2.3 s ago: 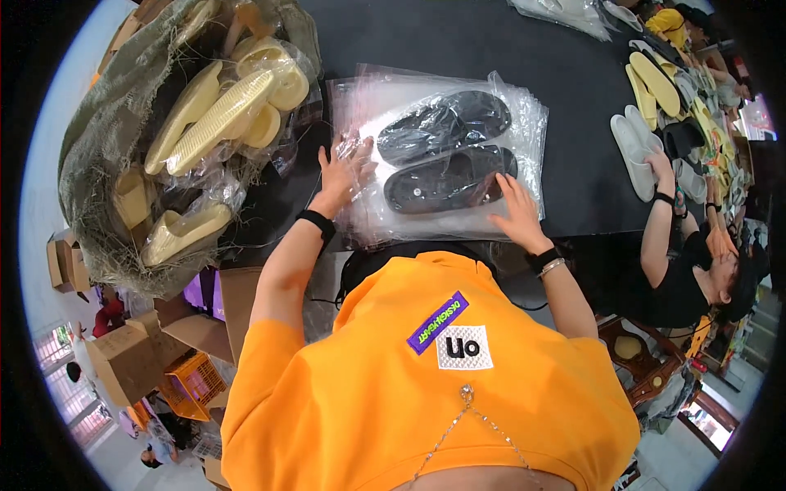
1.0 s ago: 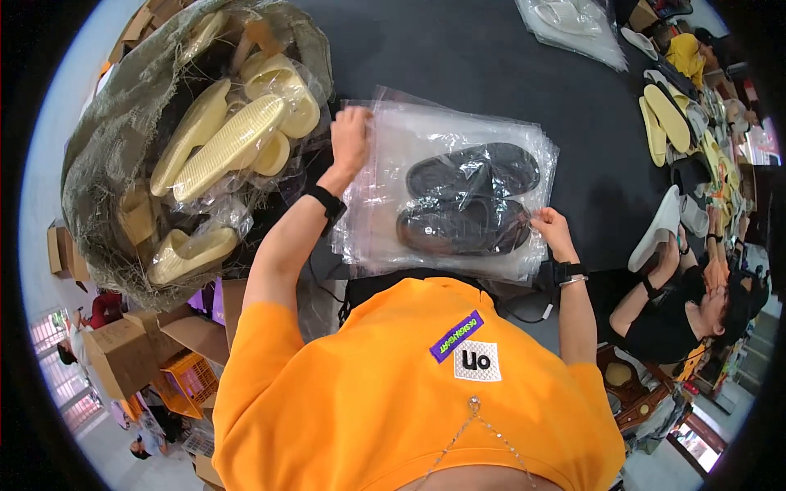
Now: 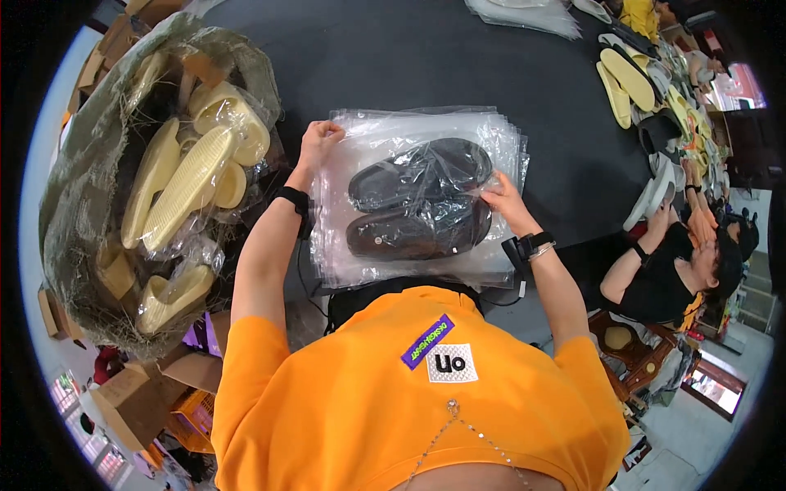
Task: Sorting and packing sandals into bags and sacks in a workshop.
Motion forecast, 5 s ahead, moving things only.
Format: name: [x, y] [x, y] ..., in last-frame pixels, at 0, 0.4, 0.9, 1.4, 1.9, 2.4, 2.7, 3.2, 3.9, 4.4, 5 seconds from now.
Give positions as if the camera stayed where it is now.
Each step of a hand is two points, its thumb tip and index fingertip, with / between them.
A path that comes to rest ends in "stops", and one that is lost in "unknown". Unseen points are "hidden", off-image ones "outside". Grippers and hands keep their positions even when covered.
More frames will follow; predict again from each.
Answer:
pair of black sandals: [420, 199] [421, 200] [416, 204] [417, 203] [402, 200] [353, 197] [321, 191] [231, 177] [399, 155] [413, 186] [306, 237]
left hand: [341, 134]/[337, 130] [364, 123]/[366, 113] [315, 147]/[316, 133] [380, 224]/[390, 199] [395, 211]/[410, 193] [334, 214]/[339, 189] [298, 205]/[293, 191] [246, 161]/[231, 131] [393, 150]/[394, 141] [400, 199]/[402, 185] [285, 248]/[277, 237]
right hand: [482, 194]/[487, 172] [484, 197]/[490, 176] [480, 189]/[485, 169] [494, 183]/[490, 187] [502, 186]/[497, 189] [512, 185]/[510, 180] [509, 199]/[506, 186] [503, 214]/[500, 195] [484, 223]/[482, 207] [476, 224]/[489, 192] [494, 231]/[497, 204]

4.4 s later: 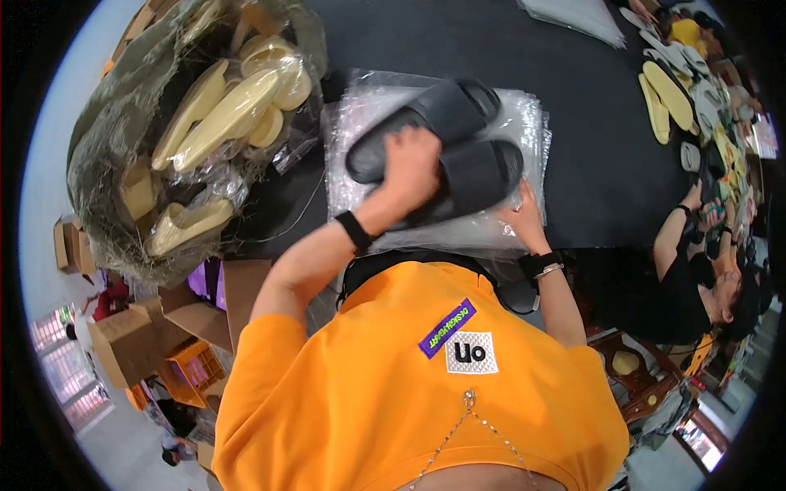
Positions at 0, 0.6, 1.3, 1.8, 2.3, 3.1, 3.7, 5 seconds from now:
pair of black sandals: [442, 151] [330, 188] [313, 210] [312, 260] [329, 216] [455, 151] [392, 123] [451, 136]
stack of clear plastic bags: [436, 169] [436, 169] [436, 169] [428, 171] [453, 165] [457, 166] [474, 166] [474, 166]
left hand: [428, 163]/[431, 149] [308, 196]/[302, 185] [291, 220]/[287, 200] [292, 264]/[292, 248] [305, 229]/[298, 211] [453, 155]/[454, 142] [372, 132]/[367, 120] [441, 135]/[447, 124]
right hand: [502, 206]/[518, 177] [519, 215]/[524, 189] [512, 161]/[510, 138] [449, 122]/[450, 96] [481, 129]/[477, 101] [474, 247]/[470, 213] [518, 202]/[529, 168] [482, 236]/[484, 201]

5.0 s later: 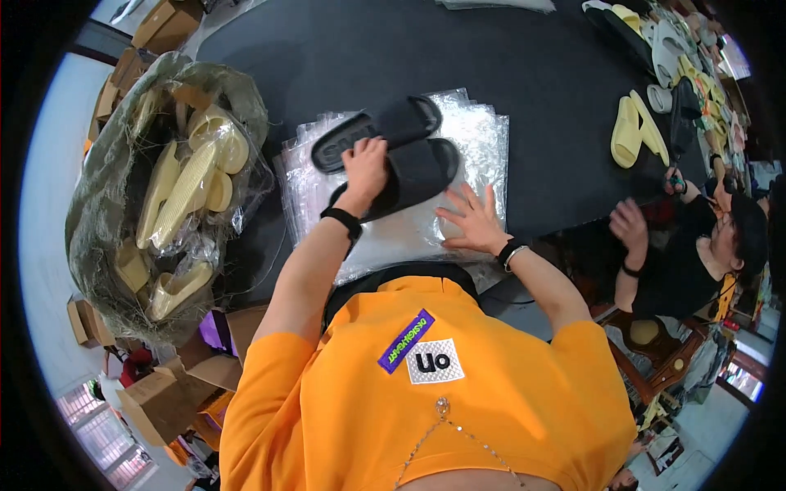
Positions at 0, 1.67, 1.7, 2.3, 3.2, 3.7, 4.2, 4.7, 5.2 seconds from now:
pair of black sandals: [389, 156] [478, 170] [488, 157] hidden hidden hidden hidden hidden hidden
stack of clear plastic bags: [399, 194] [399, 194] [399, 194] [400, 178] [374, 188] [368, 192] [366, 194] [362, 202] [350, 198]
left hand: [380, 158]/[383, 145] [383, 194]/[377, 166] [375, 190]/[365, 163] [375, 205]/[371, 184] [325, 198]/[300, 186] [319, 219]/[308, 211] [323, 215]/[311, 221] [342, 215]/[327, 199] [320, 219]/[319, 199]
right hand: [447, 245]/[440, 210] [521, 167]/[514, 147] [531, 159]/[525, 138] [470, 133]/[472, 103] [390, 125]/[399, 104] [382, 148]/[380, 118] [374, 161]/[364, 126] [378, 147]/[376, 131] [355, 151]/[354, 128]

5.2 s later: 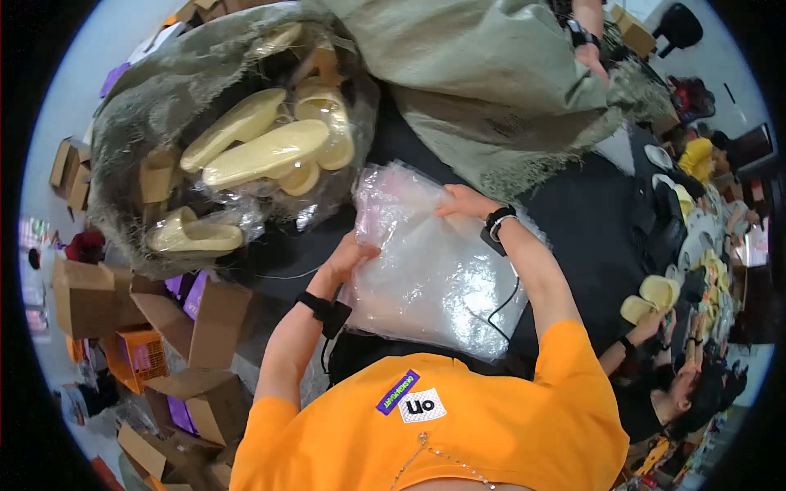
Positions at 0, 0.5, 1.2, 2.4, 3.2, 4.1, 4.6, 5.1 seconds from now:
pair of yellow sandals: [252, 144] [252, 144] [252, 144] [252, 144] [346, 166] [427, 258] [433, 255] [436, 248]
clear plastic bag: hidden hidden hidden [258, 140] [339, 163] [416, 256] stops
left hand: [378, 254]/[385, 234] [380, 242]/[384, 210] [411, 304]/[423, 266] [339, 225]/[353, 199] [274, 153]/[279, 124] [300, 186]/[307, 193] [334, 243]/[324, 229] [318, 248]/[317, 236]
right hand: [439, 213]/[442, 189] [447, 274]/[454, 230] [448, 332]/[452, 301] [446, 326]/[461, 291] [469, 297]/[476, 267] [476, 286]/[480, 273] [482, 280]/[481, 273] [481, 280]/[481, 271]

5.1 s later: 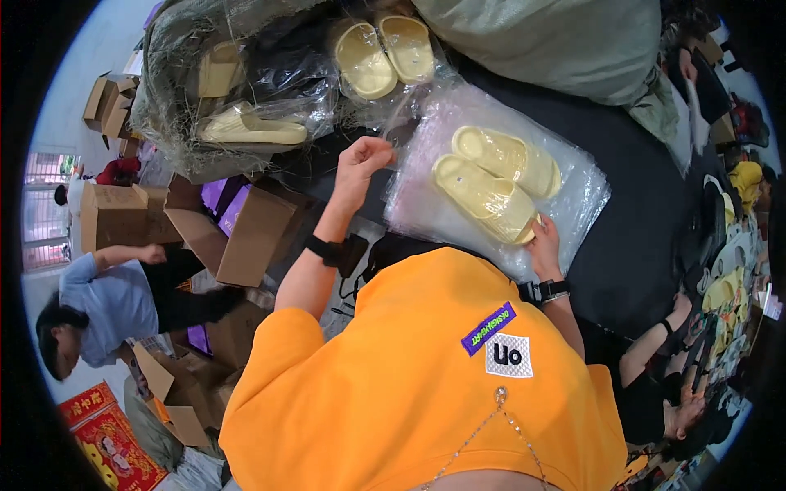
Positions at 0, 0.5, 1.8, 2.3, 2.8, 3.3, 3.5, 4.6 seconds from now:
pair of yellow sandals: [495, 182] [488, 198] [389, 168] [514, 158] [446, 127] [474, 207] [409, 176] [475, 216]
clear plastic bag: [479, 176] [475, 195] [507, 196] [537, 250] [506, 196] stops
left hand: [384, 154]/[384, 143] [444, 201]/[461, 185] [392, 169]/[391, 155] [502, 160]/[509, 136] [448, 135]/[452, 126] [476, 213]/[484, 206] [404, 184]/[412, 176] [479, 221]/[488, 215]
right hand: [535, 221]/[535, 213] [538, 225]/[533, 221] [575, 257]/[574, 251] [538, 254]/[545, 236] [539, 250]/[540, 241] [536, 263]/[540, 247] [539, 270]/[545, 253] [529, 272]/[545, 257]

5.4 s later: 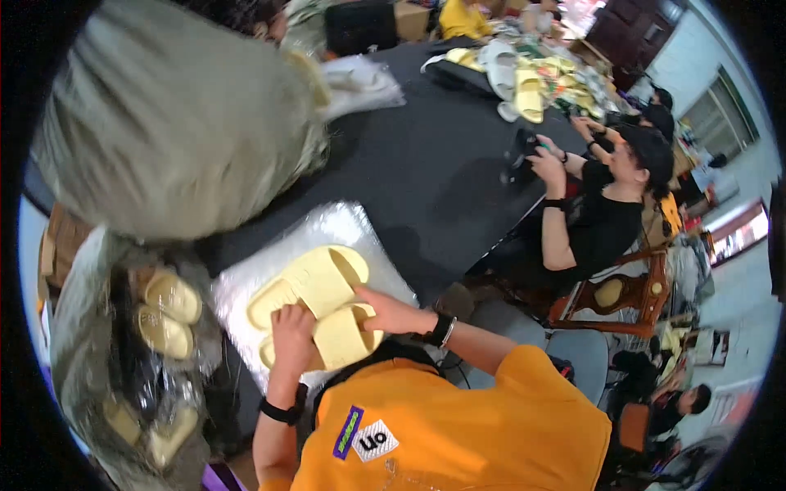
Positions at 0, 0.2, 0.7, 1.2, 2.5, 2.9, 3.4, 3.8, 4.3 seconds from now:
pair of yellow sandals: [314, 307] [352, 260] [451, 118] stops
pair of yellow sandals: [169, 314] [169, 314] [169, 314] [169, 314] [169, 314] [316, 292] [314, 292] [284, 335] [276, 347]
clear plastic bag: [173, 319] [173, 319] [173, 319] [176, 312] [304, 305] [312, 301] [313, 301] stops
left hand: [312, 330]/[311, 322] [328, 308]/[330, 286] [302, 342]/[299, 331] [190, 341]/[190, 353] [236, 357]/[234, 349] [282, 333]/[280, 320] [309, 304]/[307, 287] [279, 350]/[277, 335] [273, 355]/[268, 347]
right hand: [365, 326]/[346, 290] [396, 282]/[380, 251] [380, 231]/[379, 210] [347, 318]/[335, 309] [377, 276]/[389, 258] [386, 258]/[385, 255] [390, 273]/[389, 276] [410, 271]/[409, 273] [390, 259]/[384, 250]

